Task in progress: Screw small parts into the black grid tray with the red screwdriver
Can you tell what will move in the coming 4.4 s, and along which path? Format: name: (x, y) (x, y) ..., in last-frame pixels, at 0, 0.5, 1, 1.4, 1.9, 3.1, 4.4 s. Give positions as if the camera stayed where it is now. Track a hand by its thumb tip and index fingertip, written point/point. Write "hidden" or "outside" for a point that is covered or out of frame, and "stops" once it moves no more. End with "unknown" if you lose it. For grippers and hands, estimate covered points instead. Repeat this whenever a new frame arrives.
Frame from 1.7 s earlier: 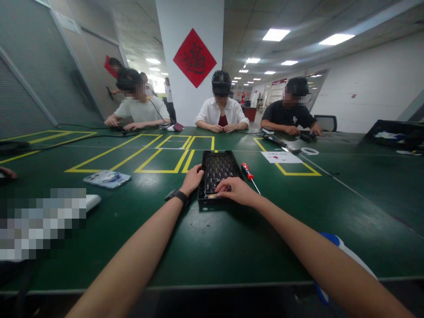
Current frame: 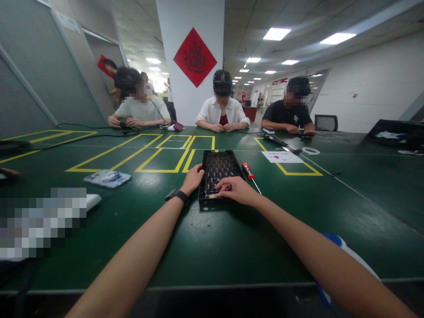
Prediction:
right hand: (218, 196)/(216, 190) (218, 197)/(216, 190) (219, 196)/(217, 190) (218, 196)/(217, 190) (218, 196)/(216, 191) (218, 176)/(217, 175) (212, 193)/(209, 195)

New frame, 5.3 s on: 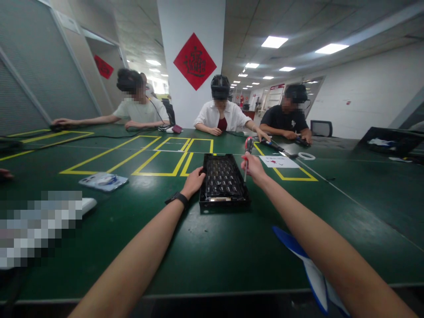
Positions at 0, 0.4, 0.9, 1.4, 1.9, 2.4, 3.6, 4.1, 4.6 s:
red and black screwdriver: (247, 156) (235, 161) (229, 161) (231, 161) (231, 161) (231, 164) (231, 163) (226, 164) (226, 164)
left hand: (203, 173)/(205, 166) (215, 183)/(215, 184) (216, 186)/(217, 187) stops
right hand: (243, 157)/(239, 162) (231, 164)/(227, 164) (227, 167)/(223, 162) (228, 168)/(222, 165) (228, 168)/(222, 165) (228, 168)/(222, 166) (227, 169)/(221, 166) (225, 170)/(221, 166) (223, 172)/(220, 167)

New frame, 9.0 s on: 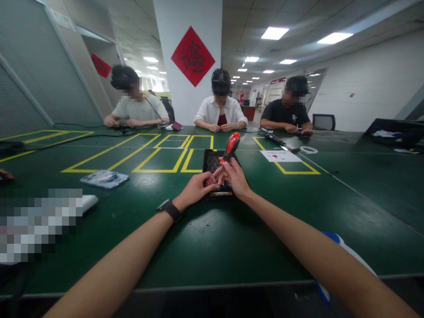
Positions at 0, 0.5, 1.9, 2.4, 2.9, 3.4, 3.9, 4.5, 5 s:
red and black screwdriver: (227, 156) (228, 157) (228, 155) (229, 156) (226, 155) (229, 155) (229, 154) (230, 156) (238, 150)
left hand: (219, 185)/(216, 185) (219, 185)/(217, 185) (217, 183)/(216, 184) (218, 183)/(217, 185) (217, 183)/(217, 184) (217, 183)/(218, 184) (216, 182)/(217, 184) (218, 184)/(217, 182) (208, 166)/(207, 164)
right hand: (225, 163)/(221, 160) (225, 163)/(220, 161) (225, 162)/(220, 160) (226, 163)/(220, 160) (226, 163)/(220, 160) (226, 163)/(221, 160) (227, 162)/(221, 160) (226, 162)/(220, 161) (239, 146)/(231, 152)

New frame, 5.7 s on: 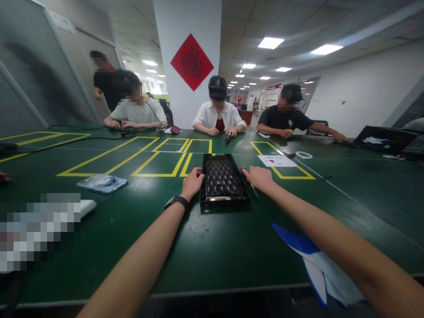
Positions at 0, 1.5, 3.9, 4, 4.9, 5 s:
red and black screwdriver: (248, 178) hidden (245, 162) stops
right hand: (242, 171)/(249, 175) (222, 192)/(223, 193) (245, 162)/(239, 166) (246, 163)/(240, 165) (243, 167)/(237, 163) (243, 168)/(237, 163)

